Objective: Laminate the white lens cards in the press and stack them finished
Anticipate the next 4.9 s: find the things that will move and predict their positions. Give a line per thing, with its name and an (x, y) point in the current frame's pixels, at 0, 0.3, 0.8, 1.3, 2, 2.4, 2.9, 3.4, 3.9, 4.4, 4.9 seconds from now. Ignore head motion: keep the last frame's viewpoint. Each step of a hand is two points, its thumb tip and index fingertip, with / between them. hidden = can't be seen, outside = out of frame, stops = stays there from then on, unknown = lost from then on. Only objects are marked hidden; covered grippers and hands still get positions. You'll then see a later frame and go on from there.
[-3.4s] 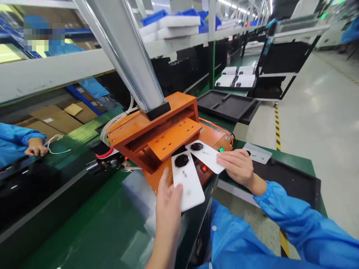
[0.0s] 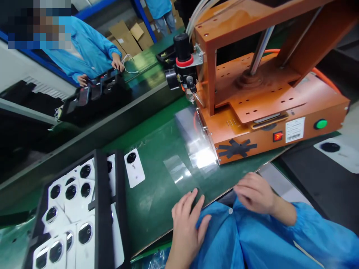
white lens card: (134, 167) (134, 167) (134, 167) (132, 168) (179, 187) (178, 186) (178, 186) (178, 186) (178, 188) stops
clear plastic film strip: (178, 171) (177, 167) (173, 166) (168, 164) stops
left hand: (200, 212)/(201, 197) (173, 168)/(169, 161) (174, 171)/(171, 161) (151, 165)/(138, 158) (187, 209)/(178, 196) (188, 207)/(178, 194) (188, 207)/(178, 194) (187, 207)/(178, 195) (187, 210)/(178, 199) (169, 181)/(158, 176) (160, 181)/(160, 179)
right hand: (237, 191)/(232, 192) (181, 171)/(183, 172) (172, 167)/(173, 168) (192, 175)/(190, 176) (164, 166)/(166, 169) (162, 175)/(166, 179) (164, 174)/(167, 176) (164, 174)/(166, 171) (168, 168)/(167, 168) (169, 173)/(167, 171) (166, 175)/(165, 172)

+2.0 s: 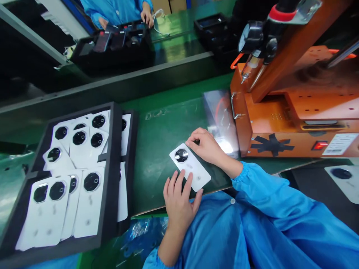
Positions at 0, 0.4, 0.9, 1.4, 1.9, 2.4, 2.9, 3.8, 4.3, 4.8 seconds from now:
left hand: (197, 189)/(192, 175) (198, 188)/(193, 173) (198, 188)/(193, 173) (198, 188)/(192, 174) (198, 190)/(192, 178) (186, 159)/(175, 151) (178, 156)/(177, 154) (188, 173)/(172, 154) (186, 176)/(170, 154) (186, 175)/(170, 153)
right hand: (186, 142)/(187, 146) (180, 150)/(183, 155) (182, 150)/(184, 154) (185, 150)/(186, 147) (189, 145)/(187, 145) (188, 150)/(186, 148) (184, 152)/(183, 149) (185, 149)/(186, 153) (183, 154)/(185, 160) (183, 152)/(185, 155)

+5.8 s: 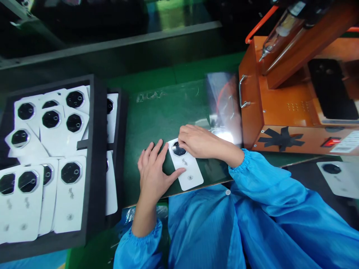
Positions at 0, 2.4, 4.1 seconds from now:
white lens card: (333, 91) (333, 91) (228, 113)
white lens card: (186, 164) (300, 193) hidden
left hand: (183, 167)/(168, 144) (228, 143)/(218, 129) (232, 140)/(218, 116)
right hand: (179, 143)/(184, 146) (322, 237)/(302, 215) unknown

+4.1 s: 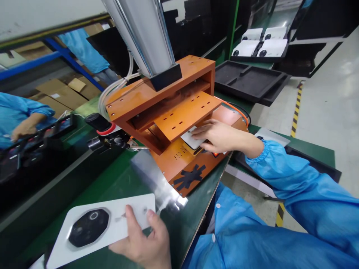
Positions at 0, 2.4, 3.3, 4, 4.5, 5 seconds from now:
white lens card: (104, 228) (259, 140) (260, 144) stops
clear plastic film strip: hidden (156, 213) (156, 213) (156, 232) outside hidden
left hand: (155, 209)/(125, 209) (174, 251)/(170, 234) (118, 218)/(113, 215) (141, 254)/(141, 249) outside outside

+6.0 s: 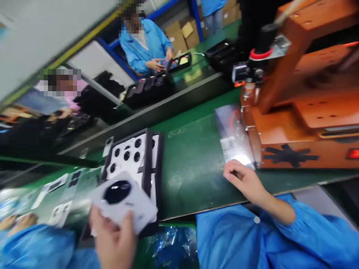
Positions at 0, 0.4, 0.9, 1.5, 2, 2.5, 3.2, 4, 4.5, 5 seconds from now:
white lens card: (125, 204) (216, 185) (212, 181) (211, 181) (211, 180) (211, 180) (211, 181) (212, 181) (211, 181) (322, 190)
left hand: (131, 206)/(100, 197) (212, 194)/(199, 175) (228, 203)/(220, 187) (228, 203)/(219, 187) (228, 203)/(220, 187) (228, 203)/(220, 188) (228, 203)/(219, 187) (228, 203)/(219, 187) (229, 206)/(219, 188) (260, 167)/(257, 148)
right hand: (226, 173)/(228, 179) (224, 153)/(224, 157) (209, 163)/(209, 166) (206, 165)/(207, 169) (206, 164)/(207, 168) (207, 163)/(207, 167) (205, 168)/(207, 173) (206, 164)/(208, 168) (217, 171)/(210, 165) (349, 221)/(319, 199)

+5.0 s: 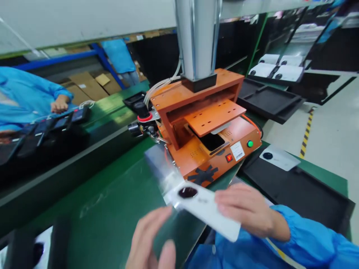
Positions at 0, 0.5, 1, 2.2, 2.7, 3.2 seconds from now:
white lens card: (211, 140) (207, 137) (145, 198) hidden (260, 178) (279, 157)
white lens card: (205, 208) (229, 139) (210, 140) (222, 145) stops
left hand: (171, 210)/(167, 190) (211, 121)/(201, 117) (158, 212)/(154, 200) unknown
right hand: (229, 215)/(214, 208) (239, 149)/(231, 144) (215, 140)/(208, 141) (251, 183)/(248, 170) (262, 178)/(261, 179) (277, 156)/(274, 151)

